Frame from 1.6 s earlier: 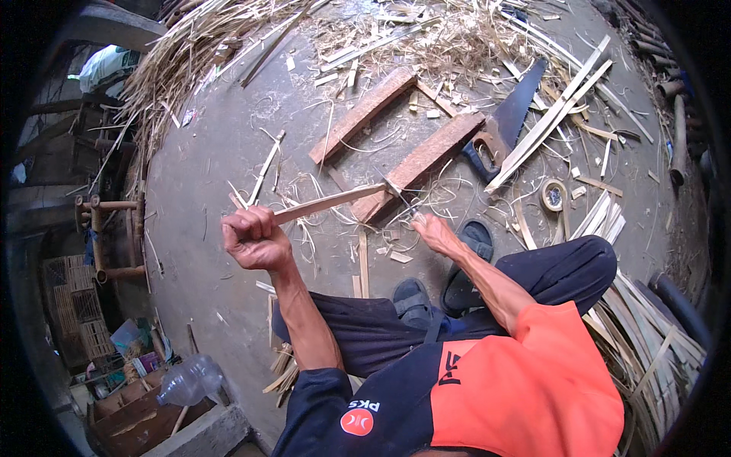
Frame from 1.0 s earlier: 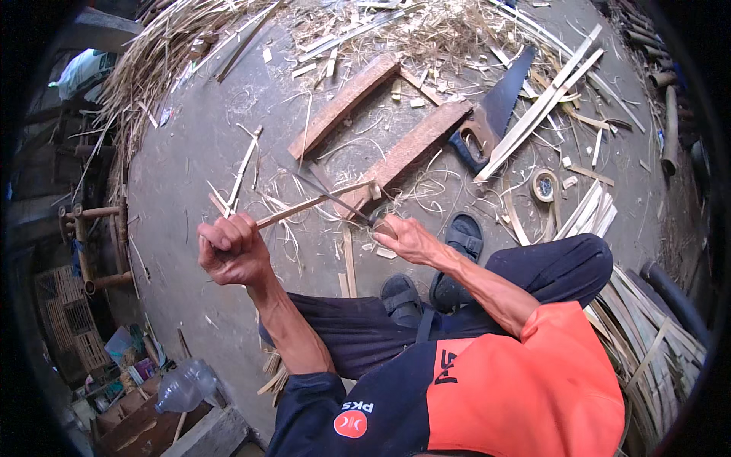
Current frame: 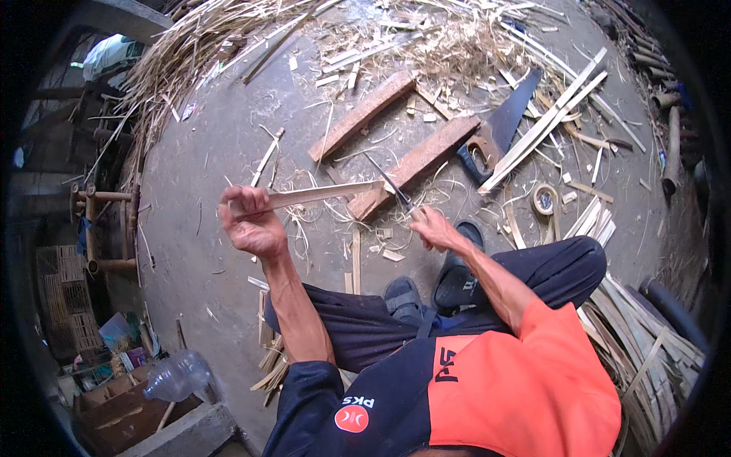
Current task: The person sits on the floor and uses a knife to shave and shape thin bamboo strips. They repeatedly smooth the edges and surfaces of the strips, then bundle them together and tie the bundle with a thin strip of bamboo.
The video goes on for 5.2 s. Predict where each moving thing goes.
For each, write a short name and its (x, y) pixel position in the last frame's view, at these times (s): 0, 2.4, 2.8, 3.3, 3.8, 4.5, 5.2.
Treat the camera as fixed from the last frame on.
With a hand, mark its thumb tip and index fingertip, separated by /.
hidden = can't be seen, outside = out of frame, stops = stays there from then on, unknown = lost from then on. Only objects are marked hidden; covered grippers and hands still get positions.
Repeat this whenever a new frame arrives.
flat bamboo strip: (308, 195) (309, 193) (304, 204) (300, 208) (371, 190) (321, 197) (309, 213)
long knife with wooden handle: (396, 190) (410, 204) (343, 216) (393, 210) (427, 156) (324, 196) (400, 202)
left hand: (225, 198)/(244, 203) (221, 195)/(234, 191) (242, 216)/(239, 215) (243, 223)/(240, 224) (256, 230)/(251, 221) (256, 185)/(272, 188) (230, 233)/(248, 231)
right hand: (417, 224)/(421, 219) (419, 230)/(426, 228) (374, 246)/(384, 239) (410, 229)/(416, 223) (436, 180)/(428, 196) (362, 223)/(370, 215) (410, 222)/(420, 218)

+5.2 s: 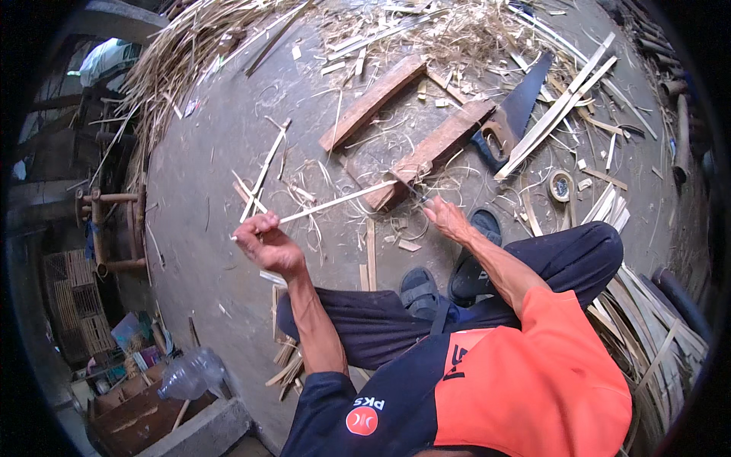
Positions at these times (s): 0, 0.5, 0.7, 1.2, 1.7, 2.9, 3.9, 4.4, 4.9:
flat bamboo strip: (320, 208) (327, 215) (328, 213) (319, 195) (332, 197) (319, 215) (325, 227) (322, 226) (318, 207)
long knife with wooden handle: (412, 191) (383, 186) (389, 192) (413, 185) (405, 193) (407, 191) (384, 190) (407, 185) (382, 191)
left hand: (239, 233)/(257, 231) (238, 258)/(270, 261) (238, 256)/(269, 260) (228, 232)/(259, 220) (232, 233)/(267, 230) (230, 261)/(260, 253) (253, 271)/(279, 269) (254, 262)/(277, 258) (251, 229)/(263, 236)
right hand: (423, 212)/(433, 206) (398, 222)/(399, 213) (404, 218)/(405, 211) (424, 214)/(433, 220) (404, 220)/(406, 215) (418, 213)/(428, 209) (406, 222)/(414, 216) (425, 209)/(432, 205) (405, 224)/(414, 217)

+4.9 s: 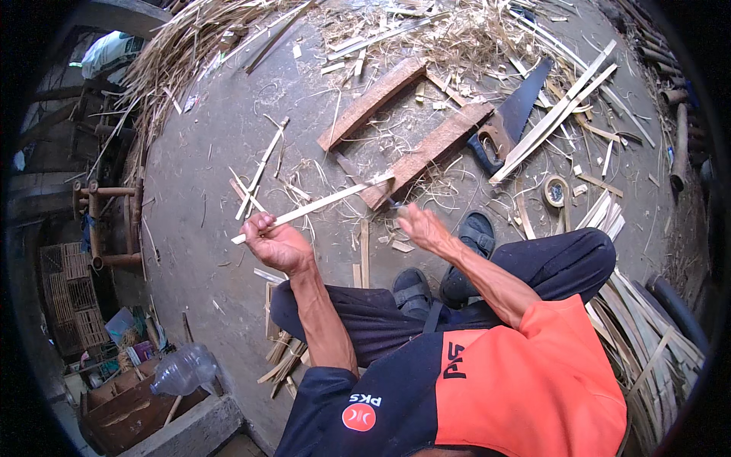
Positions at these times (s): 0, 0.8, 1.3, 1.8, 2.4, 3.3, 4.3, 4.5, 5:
flat bamboo strip: (313, 207) (312, 183) (307, 174) (300, 186) (296, 203) (316, 238) (415, 148) (357, 167) (308, 228)
long knife with wooden handle: (377, 192) (422, 182) (389, 198) (421, 191) (420, 200) (419, 197) (394, 116) (305, 135) (377, 238)
left hand: (246, 227)/(257, 234) (257, 166)/(265, 172) (249, 146)/(258, 160) (242, 163)/(258, 169) (232, 203)/(249, 205) (264, 269)/(268, 264) (370, 174)/(326, 145) (346, 147)/(339, 123) (238, 257)/(245, 250)
right hand: (399, 226)/(409, 219) (432, 220)/(437, 220) (407, 219)/(414, 215) (440, 218)/(452, 216) (425, 222)/(437, 215) (430, 227)/(440, 222) (404, 142)/(406, 131) (351, 169)/(359, 147) (405, 249)/(413, 242)

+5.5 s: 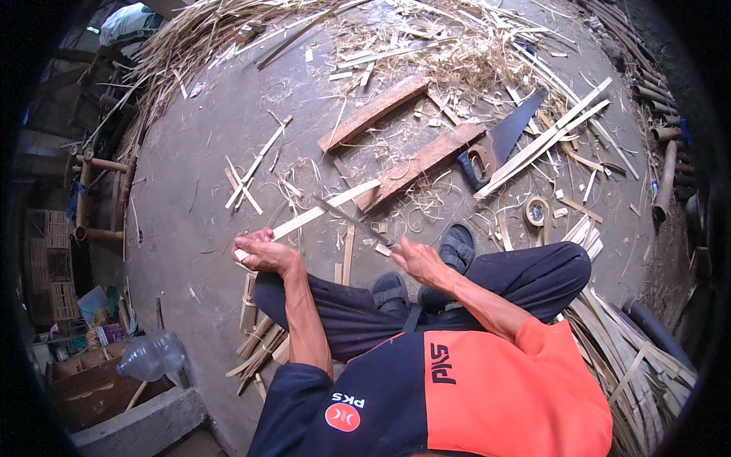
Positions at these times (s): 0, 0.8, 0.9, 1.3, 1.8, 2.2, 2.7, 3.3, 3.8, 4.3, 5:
flat bamboo strip: (306, 216) (312, 213) (312, 211) (311, 210) (312, 207) (312, 206) (310, 206) (304, 187) (317, 185) (315, 190) (310, 186)
long knife with wooden handle: (361, 226) (381, 228) (411, 209) (402, 213) (409, 208) (414, 201) (416, 209) (411, 207) (421, 207) (431, 210) (430, 216)
left hand: (236, 239)/(242, 234) (229, 225)/(250, 237) (232, 222)/(252, 235) (238, 214)/(255, 234) (235, 212)/(253, 230) (237, 211)/(252, 225) (235, 209)/(253, 220) (254, 183)/(253, 187) (268, 179)/(266, 182) (265, 185)/(267, 188) (276, 176)/(273, 181)
right hand: (404, 243)/(411, 240) (408, 242)/(414, 235) (422, 229)/(429, 224) (418, 239)/(426, 231) (421, 234)/(432, 229) (425, 230)/(436, 227) (429, 232)/(436, 228) (417, 234)/(426, 230) (429, 231)/(440, 229) (437, 230)/(446, 225) (440, 233)/(450, 228)

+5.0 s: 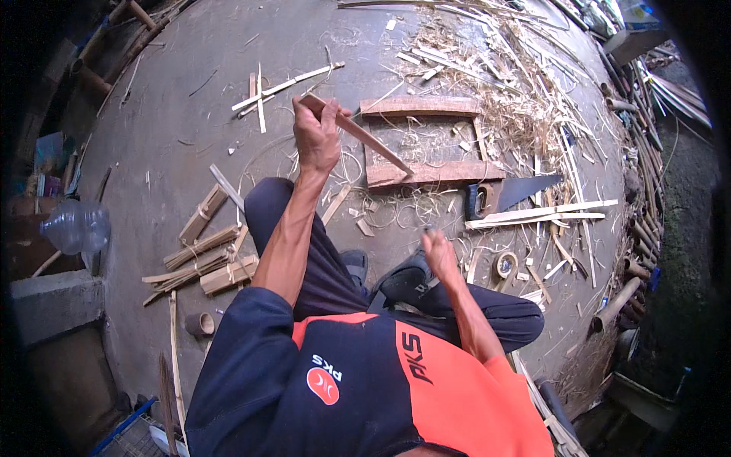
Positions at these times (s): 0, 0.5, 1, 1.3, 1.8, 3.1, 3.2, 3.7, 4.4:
flat bamboo strip: (359, 131) (377, 125) (427, 127) (439, 134) (484, 201) (448, 153) (446, 182) (401, 77) (376, 153)
long knife with wooden handle: (424, 219) (430, 207) (487, 186) (446, 172) (525, 157) (429, 156) (502, 134) (490, 147) (382, 181)
left hand: (335, 103)/(326, 105) (363, 86)/(353, 86) (417, 134)/(418, 126) (437, 141)/(443, 139) (462, 214)/(463, 208) (448, 176)/(453, 186) (448, 206)/(450, 213) (443, 137)/(443, 126) (339, 125)/(344, 151)
right hand: (426, 238)/(435, 238) (433, 238)/(440, 244) (462, 230)/(468, 230) (452, 205)/(462, 202) (527, 171)/(524, 170) (490, 168)/(490, 166) (530, 160)/(526, 156) (454, 186)/(456, 189) (378, 204)/(387, 209)

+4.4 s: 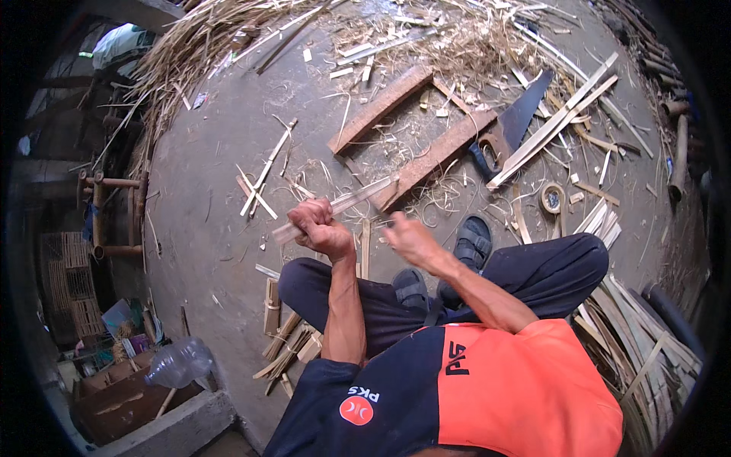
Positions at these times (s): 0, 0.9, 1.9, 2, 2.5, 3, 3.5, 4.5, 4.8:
flat bamboo strip: (336, 208) (345, 208) (347, 218) (343, 220) (328, 199) (323, 180) (337, 165) (336, 176) (333, 191)
long knife with wooden handle: (377, 209) (392, 184) (410, 198) (408, 200) (383, 199) (398, 194) (418, 194) (420, 192) (437, 195)
left hand: (288, 213)/(311, 225) (298, 225)/(323, 235) (302, 237)/(324, 250) (300, 237)/(322, 250) (278, 196)/(307, 209) (270, 167)/(300, 183) (293, 139)/(323, 153) (283, 158)/(277, 149) (235, 144)/(251, 165)
right hand: (385, 232)/(398, 229) (403, 212)/(410, 206) (416, 216)/(425, 210) (419, 218)/(427, 212) (413, 229)/(420, 219) (419, 230)/(429, 222) (425, 223)/(436, 219) (424, 220)/(433, 212) (411, 234)/(420, 211)

